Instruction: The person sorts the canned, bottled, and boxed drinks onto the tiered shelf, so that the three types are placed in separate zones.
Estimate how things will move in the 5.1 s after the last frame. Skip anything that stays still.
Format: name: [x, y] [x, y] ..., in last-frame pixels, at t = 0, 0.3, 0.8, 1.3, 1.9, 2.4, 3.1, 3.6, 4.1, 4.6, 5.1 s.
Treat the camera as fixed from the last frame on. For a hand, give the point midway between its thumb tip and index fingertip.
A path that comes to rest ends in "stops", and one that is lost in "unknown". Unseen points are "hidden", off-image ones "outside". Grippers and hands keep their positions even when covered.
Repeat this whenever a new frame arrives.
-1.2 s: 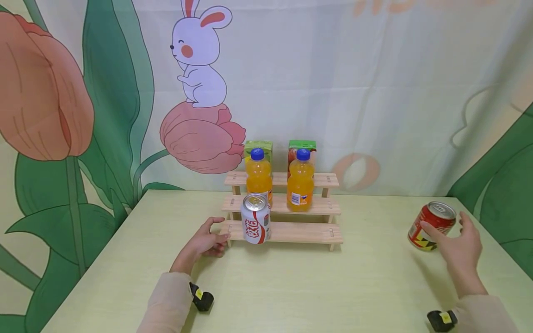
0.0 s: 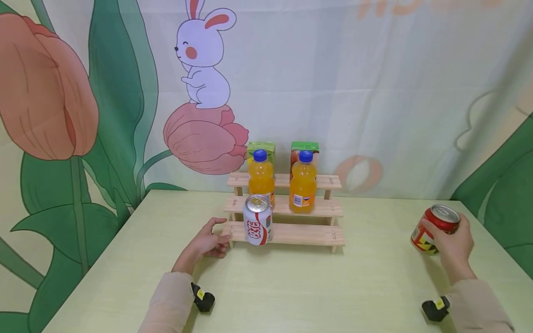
red drink can: [435, 230] [436, 231] [433, 228] [425, 231] [417, 228] [410, 228] [398, 227] [388, 227] [379, 229] [369, 229] [359, 230]
right hand: [429, 212] [428, 210] [425, 208] [419, 210] [410, 208] [402, 208] [391, 207] [383, 207] [373, 209] [362, 210] [351, 213]

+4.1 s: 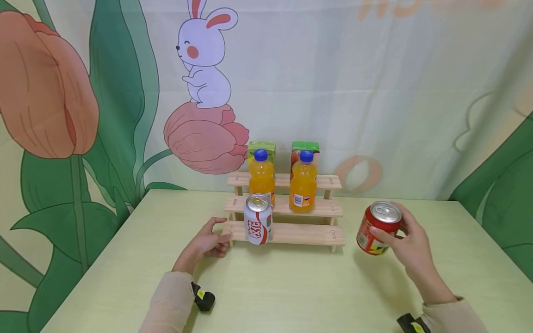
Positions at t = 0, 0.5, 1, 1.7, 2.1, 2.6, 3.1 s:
red drink can: [379, 228] [369, 229] [359, 229] [341, 227] [334, 227] [323, 226] [313, 225]
right hand: [373, 209] [362, 210] [351, 212] [335, 211] [329, 210] [318, 209] [309, 208]

